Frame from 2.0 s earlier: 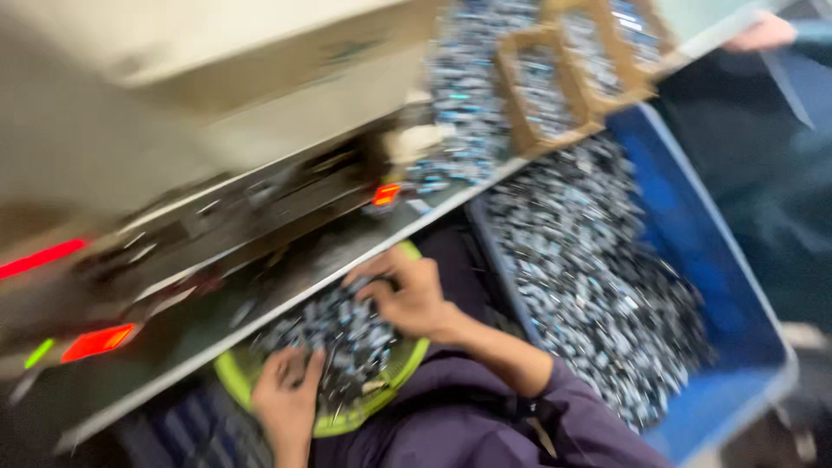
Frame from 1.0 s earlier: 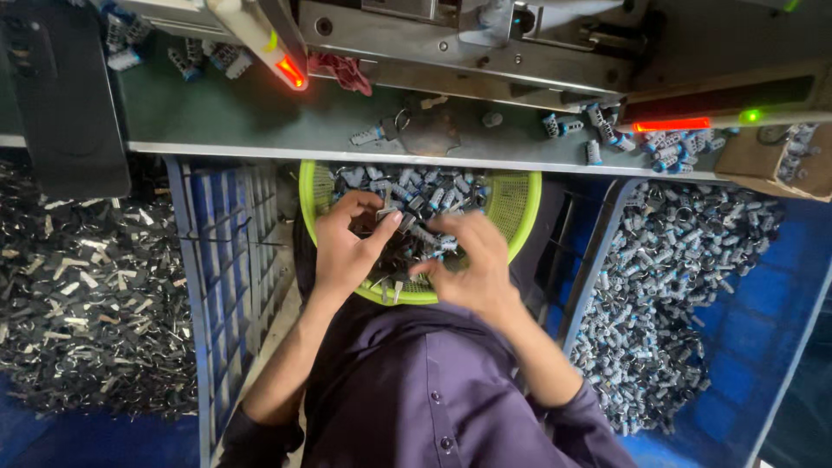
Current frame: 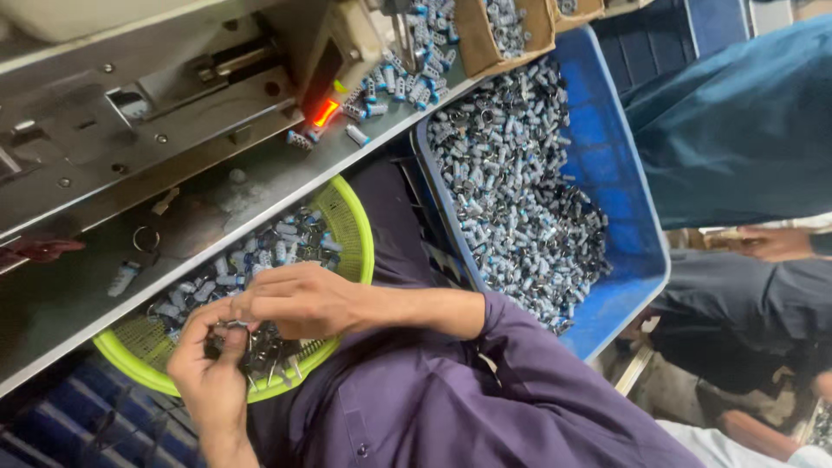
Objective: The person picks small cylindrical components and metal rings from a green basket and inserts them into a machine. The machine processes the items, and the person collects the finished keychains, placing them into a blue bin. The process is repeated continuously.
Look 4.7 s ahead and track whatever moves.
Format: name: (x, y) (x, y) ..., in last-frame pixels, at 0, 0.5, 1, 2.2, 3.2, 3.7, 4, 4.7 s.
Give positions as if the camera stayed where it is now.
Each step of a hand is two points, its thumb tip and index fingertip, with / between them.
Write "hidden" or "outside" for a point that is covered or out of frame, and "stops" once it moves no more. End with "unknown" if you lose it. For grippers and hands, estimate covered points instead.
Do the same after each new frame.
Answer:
bunch of black-headed keys on rings: (226, 342) (223, 336) (241, 321) (246, 320) (206, 339) (218, 341) (225, 349) (246, 333)
grey lock cylinder with blue cap: (242, 324) (102, 118) (127, 116) hidden hidden hidden hidden hidden
grey lock cylinder with blue cap: hidden hidden hidden hidden hidden (234, 299) (242, 305) (268, 287)
left hand: (249, 325)/(240, 311) (257, 325)/(233, 312) (259, 314)/(235, 300) (244, 327)/(240, 325) (229, 320)/(206, 322) (225, 324)/(217, 324) (228, 340)/(224, 332) (253, 320)/(245, 303)
right hand: (282, 315)/(260, 319) (172, 129)/(125, 113) (168, 107)/(133, 114) (267, 308)/(268, 287) unknown

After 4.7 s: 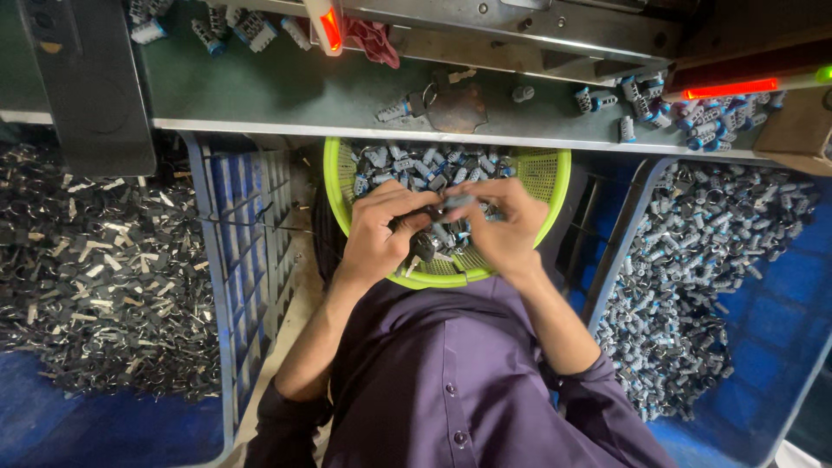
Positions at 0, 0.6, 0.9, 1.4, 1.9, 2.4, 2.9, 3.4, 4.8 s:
bunch of black-headed keys on rings: (413, 224) (428, 240) (428, 239) (428, 235) (428, 232) (442, 233) hidden hidden (386, 223)
grey lock cylinder with blue cap: (458, 203) (466, 213) (486, 193) (481, 211) (509, 198) (491, 214) (484, 291) (492, 275) hidden
left hand: (424, 218)/(432, 201) (463, 220)/(472, 204) (472, 220)/(481, 203) (373, 240)/(414, 267) (443, 247)/(441, 236) (476, 244)/(461, 216) (486, 286)/(499, 266) (481, 263)/(496, 257) (409, 220)/(402, 200)
right hand: (466, 195)/(478, 187) (483, 214)/(464, 214) (480, 212)/(468, 202) (482, 217)/(484, 196) (537, 189)/(506, 193) (496, 232)/(496, 204) (477, 287)/(498, 270) (479, 275)/(482, 258) outside

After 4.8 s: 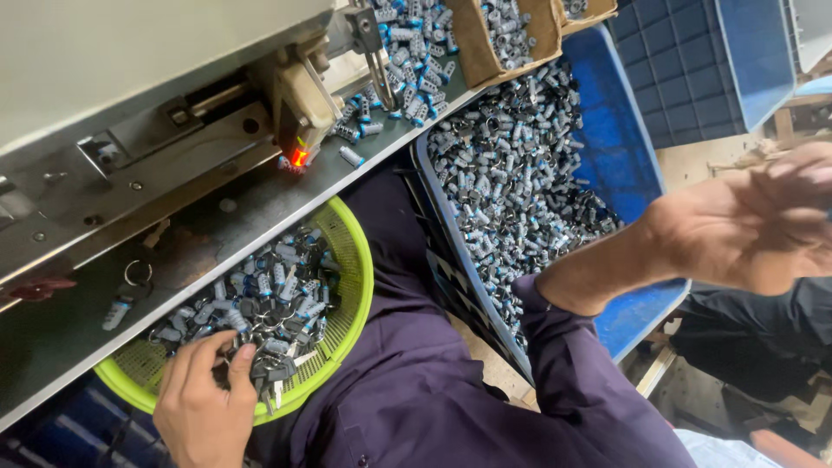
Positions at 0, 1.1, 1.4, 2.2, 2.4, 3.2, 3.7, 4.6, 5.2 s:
bunch of black-headed keys on rings: (227, 368) (244, 355) (264, 350) (262, 353) hidden hidden hidden (186, 408) (252, 345)
grey lock cylinder with blue cap: hidden (272, 321) (305, 311) (194, 181) (228, 312) (240, 376) (260, 333) (97, 123) hidden
left hand: (248, 346)/(229, 335) (252, 346)/(235, 337) (265, 342)/(249, 346) (274, 351)/(252, 333) (222, 412)/(188, 416) (227, 403)/(198, 394) (231, 395)/(174, 369) (193, 399)/(172, 388) (246, 338)/(240, 339)
right hand: (781, 212)/(783, 203) (276, 314)/(260, 310) (280, 314)/(283, 302) (184, 204)/(201, 157) (216, 308)/(201, 276) (257, 368)/(261, 343) (260, 343)/(248, 326) (101, 117)/(109, 129) (277, 325)/(260, 320)

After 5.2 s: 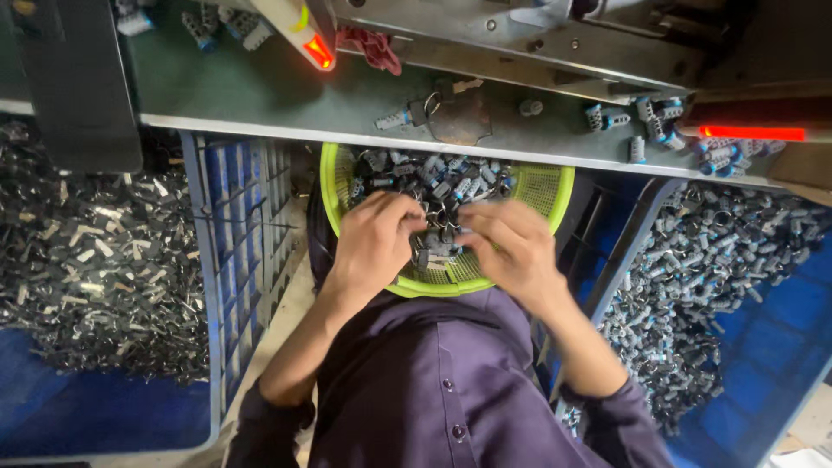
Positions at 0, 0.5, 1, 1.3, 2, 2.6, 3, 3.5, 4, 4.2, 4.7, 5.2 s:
bunch of black-headed keys on rings: (419, 229) (430, 245) (443, 263) (414, 267) (461, 232) (447, 223) (441, 229) (448, 225) (457, 224) (457, 224) (454, 218) (426, 215)
grey lock cylinder with blue cap: hidden hidden hidden hidden (484, 228) (588, 20) hidden hidden hidden hidden hidden hidden
grey lock cylinder with blue cap: hidden hidden hidden hidden hidden hidden hidden (488, 231) (483, 223) (481, 223) (587, 101) (569, 68)
left hand: (417, 220)/(417, 217) (463, 289)/(457, 285) (453, 281)/(447, 251) (441, 251)/(443, 245) (465, 248)/(468, 209) (460, 237)/(456, 212) (451, 235)/(452, 215) (451, 233)/(457, 209) (464, 228)/(464, 219) (466, 227)/(462, 219) (465, 218)/(460, 212) (448, 216)/(439, 202)
right hand: (463, 234)/(464, 220) (476, 253)/(456, 211) (473, 263)/(469, 268) (487, 244)/(484, 236) (486, 229)/(484, 215) (597, 41)/(622, 36) (573, 95)/(572, 74) (487, 239)/(489, 221) (489, 222)/(499, 219) (486, 228)/(496, 225) (586, 93)/(624, 90) (632, 19)/(624, 18)

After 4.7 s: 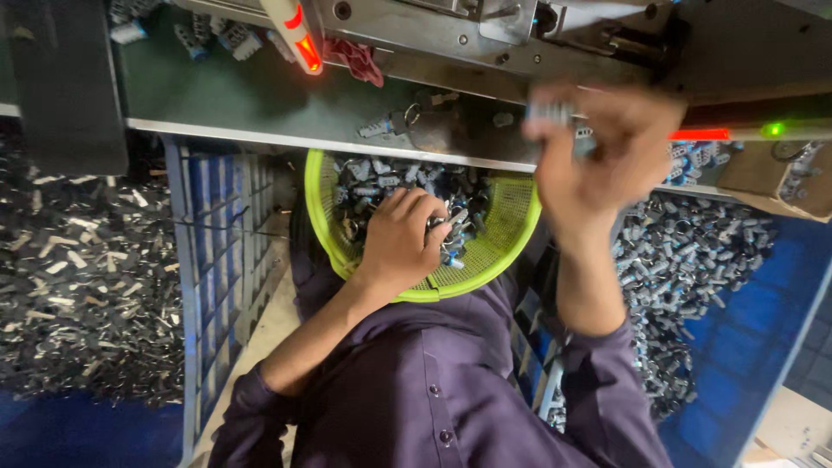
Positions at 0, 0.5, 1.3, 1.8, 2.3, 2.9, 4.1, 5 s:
bunch of black-headed keys on rings: (433, 225) (406, 222) (391, 225) (407, 230) (423, 236) (431, 236) (376, 315) (380, 275)
grey lock cylinder with blue cap: (550, 112) (532, 82) (501, 30) hidden hidden hidden hidden hidden
left hand: (444, 225)/(439, 219) (427, 223)/(419, 210) (406, 222)/(402, 212) (407, 256)/(418, 228) (421, 223)/(423, 211) (424, 235)/(425, 215) (381, 311)/(387, 295) (392, 272)/(383, 218)
right hand: (549, 106)/(581, 102) (585, 41)/(578, 39) (537, 45)/(522, 38) (443, 288)/(447, 269) (439, 243)/(438, 228) (497, 225)/(508, 227) unknown

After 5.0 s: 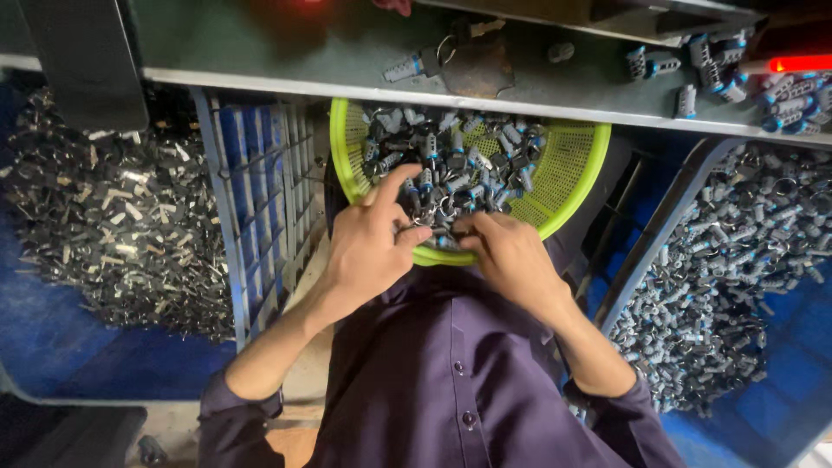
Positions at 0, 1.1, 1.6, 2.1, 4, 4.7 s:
bunch of black-headed keys on rings: (411, 234) (453, 260) (454, 259) (452, 247) hidden (442, 273)
grey lock cylinder with blue cap: hidden (515, 226) (519, 225) (605, 167) hidden (505, 200)
left hand: (425, 232)/(414, 172) (457, 237)/(450, 216) (462, 238)/(461, 215) (445, 216)/(440, 199) unknown
right hand: (461, 245)/(463, 226) (506, 230)/(520, 218) (518, 223)/(542, 217) (594, 160)/(643, 160) (477, 173)/(492, 158) (482, 203)/(487, 174)

